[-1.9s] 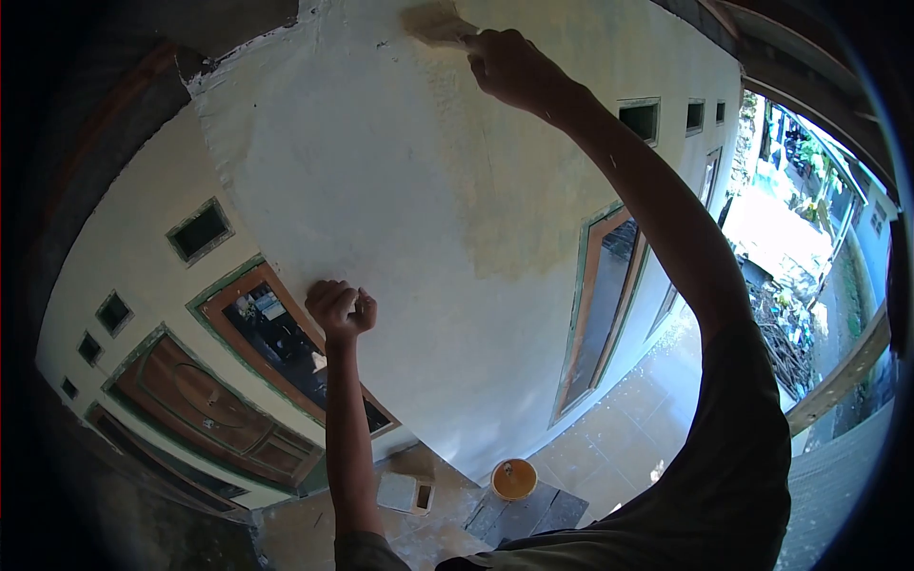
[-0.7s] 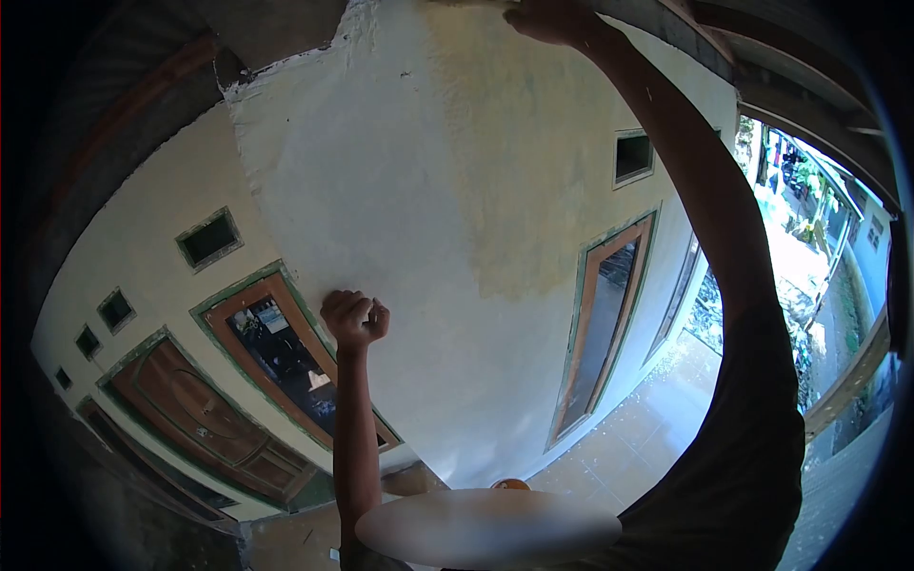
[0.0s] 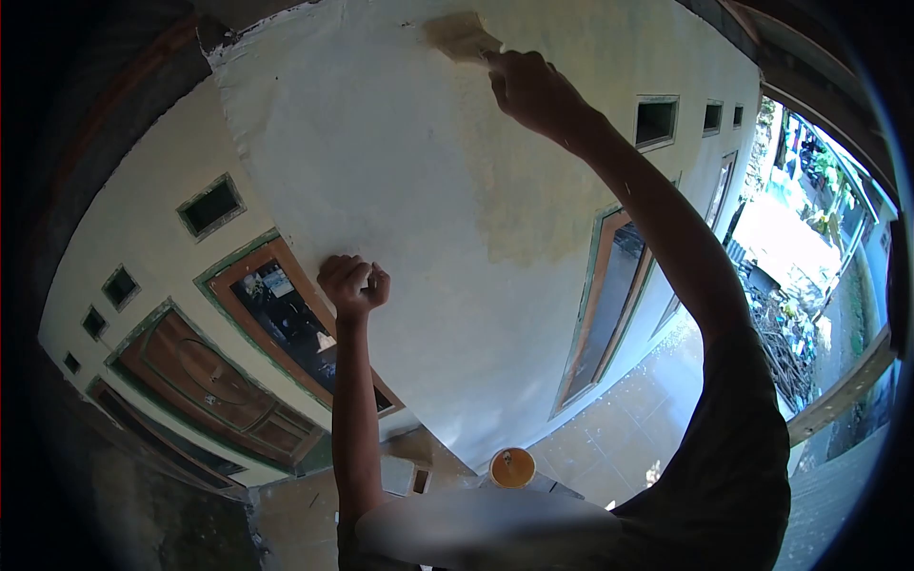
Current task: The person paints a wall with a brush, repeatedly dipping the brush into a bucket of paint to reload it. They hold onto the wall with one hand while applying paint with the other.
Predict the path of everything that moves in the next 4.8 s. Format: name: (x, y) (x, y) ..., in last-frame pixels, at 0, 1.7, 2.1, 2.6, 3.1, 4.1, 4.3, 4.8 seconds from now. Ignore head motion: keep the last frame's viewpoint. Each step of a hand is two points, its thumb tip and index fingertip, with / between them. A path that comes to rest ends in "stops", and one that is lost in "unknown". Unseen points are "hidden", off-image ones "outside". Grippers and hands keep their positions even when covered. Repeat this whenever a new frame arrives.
wide paint brush: (470, 41) hidden (518, 122) (526, 233) (493, 17) (516, 191) (532, 275) (488, 164)
right hand: (499, 77)/(492, 61) outside (540, 153)/(536, 142) (550, 233)/(546, 228) (529, 8)/(531, 7) (541, 225)/(534, 209) (553, 279)/(546, 268) (514, 150)/(506, 144)

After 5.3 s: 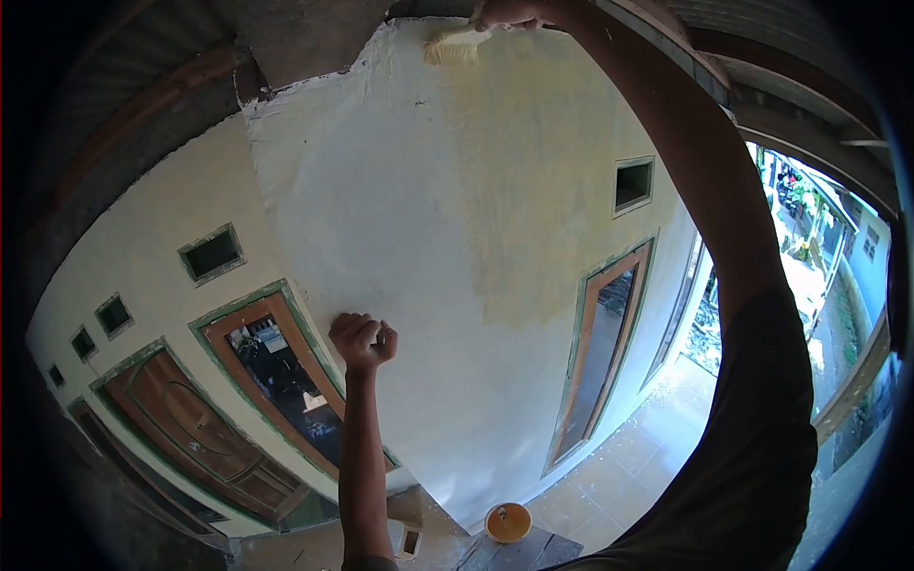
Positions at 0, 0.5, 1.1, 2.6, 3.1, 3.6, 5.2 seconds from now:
wide paint brush: (458, 41) (455, 14) (453, 16) (468, 99) (510, 126) hidden hidden
right hand: (488, 28)/(495, 17) (486, 8)/outside (484, 25)/(492, 11) (491, 134)/(485, 123) (543, 118)/(538, 113) (544, 10)/outside unknown

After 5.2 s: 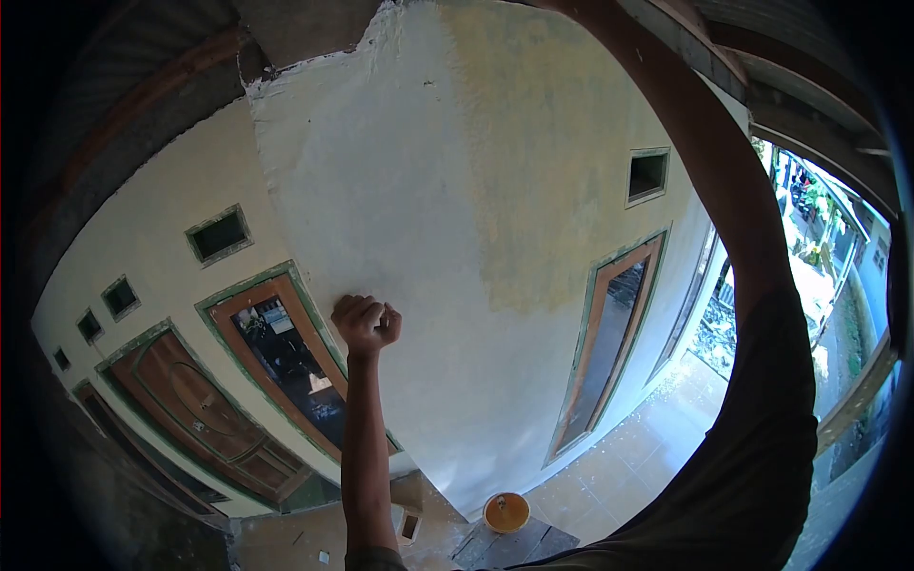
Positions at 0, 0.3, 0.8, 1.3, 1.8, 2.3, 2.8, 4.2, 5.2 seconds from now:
wide paint brush: hidden (483, 26) (481, 51) (498, 190) (511, 300) (490, 85) hidden (532, 112) (533, 480)

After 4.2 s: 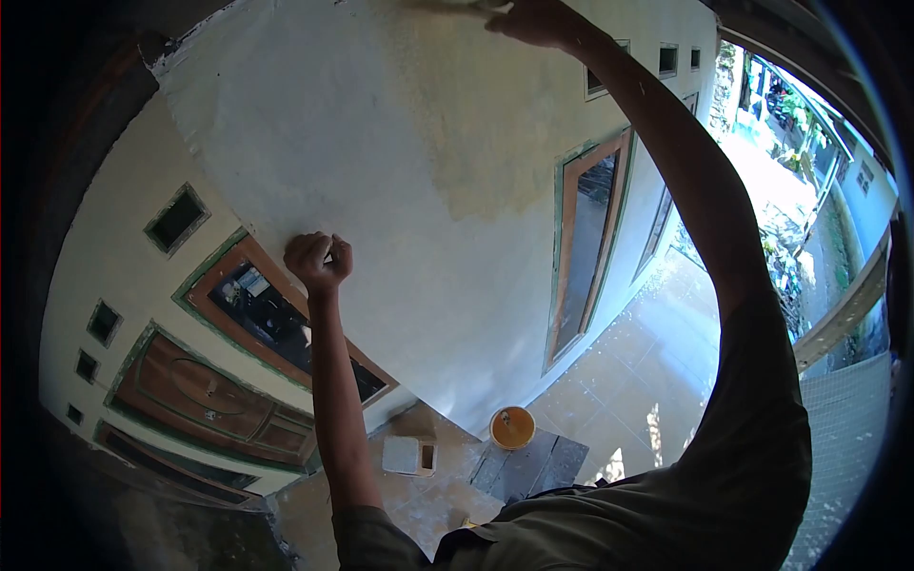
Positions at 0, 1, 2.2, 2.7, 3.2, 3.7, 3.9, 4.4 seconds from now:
wide paint brush: (460, 7) (531, 392) (525, 427) (522, 423) stops
left hand: (330, 234)/(324, 257) (331, 248)/(326, 253) (434, 339)/(434, 322) (489, 440)/(486, 440) (489, 443)/(489, 446) stops
right hand: (493, 23)/(489, 6) (540, 405)/(548, 403) (529, 437)/(530, 441) (522, 431)/(524, 432) (511, 430)/(517, 428) (508, 429)/(512, 432) (510, 430)/(515, 431) (514, 431)/(519, 433)

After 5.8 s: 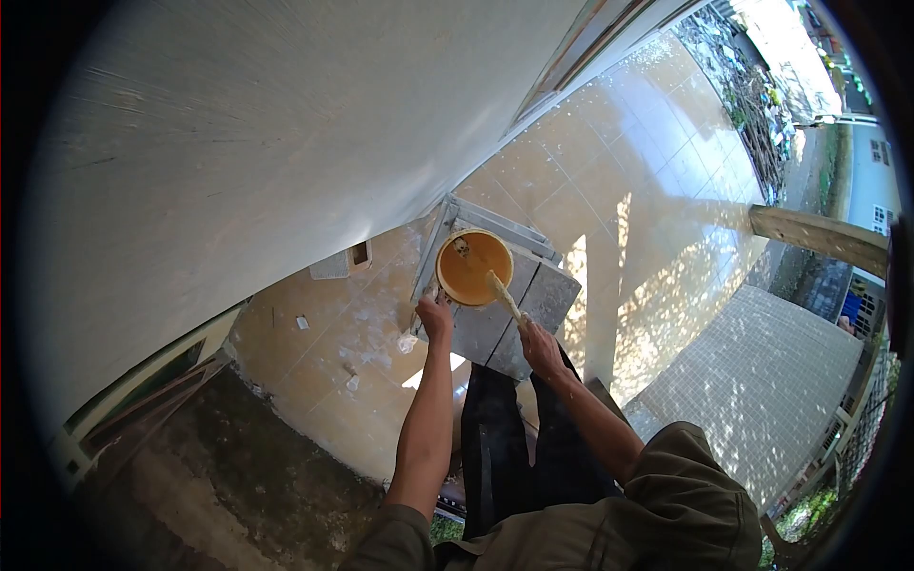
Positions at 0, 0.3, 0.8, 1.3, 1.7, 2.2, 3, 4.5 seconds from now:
wide paint brush: (503, 294) (503, 294) (507, 294) (515, 316) (531, 308) hidden hidden hidden
left hand: (445, 290)/(435, 299) (442, 290)/(434, 302) (445, 293)/(438, 299) (355, 351)/(341, 321) unknown
right hand: (522, 332)/(524, 320) (522, 332)/(523, 319) (524, 331)/(526, 318) (535, 352)/(537, 339) (566, 365)/(577, 331) unknown

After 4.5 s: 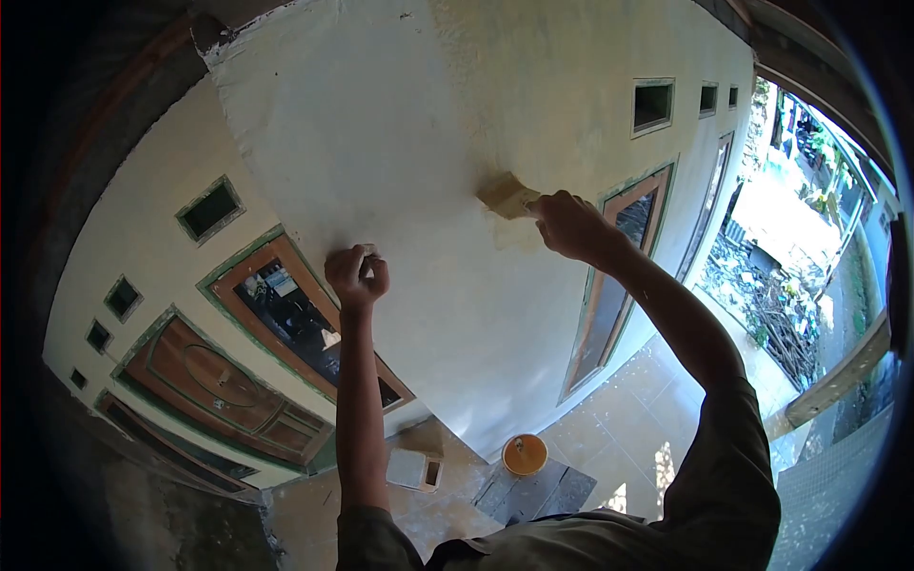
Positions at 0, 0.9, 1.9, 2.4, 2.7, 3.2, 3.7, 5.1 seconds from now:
wide paint brush: (513, 198) (505, 155) (474, 13) (505, 200) (517, 243) (490, 117) (469, 36) (477, 37)
left hand: (367, 254)/(373, 257) (366, 248)/(373, 253) (366, 253)/(372, 253) (361, 250)/(368, 250) (364, 250)/(369, 251) (365, 248)/(371, 250) (363, 247)/(370, 250) (346, 259)/(356, 261)
right hand: (545, 220)/(542, 211) (527, 182)/(522, 169) (495, 47)/(491, 29) (539, 237)/(527, 218) (540, 250)/(539, 241) (518, 115)/(516, 98) (503, 22)/(500, 4) (508, 58)/(512, 51)

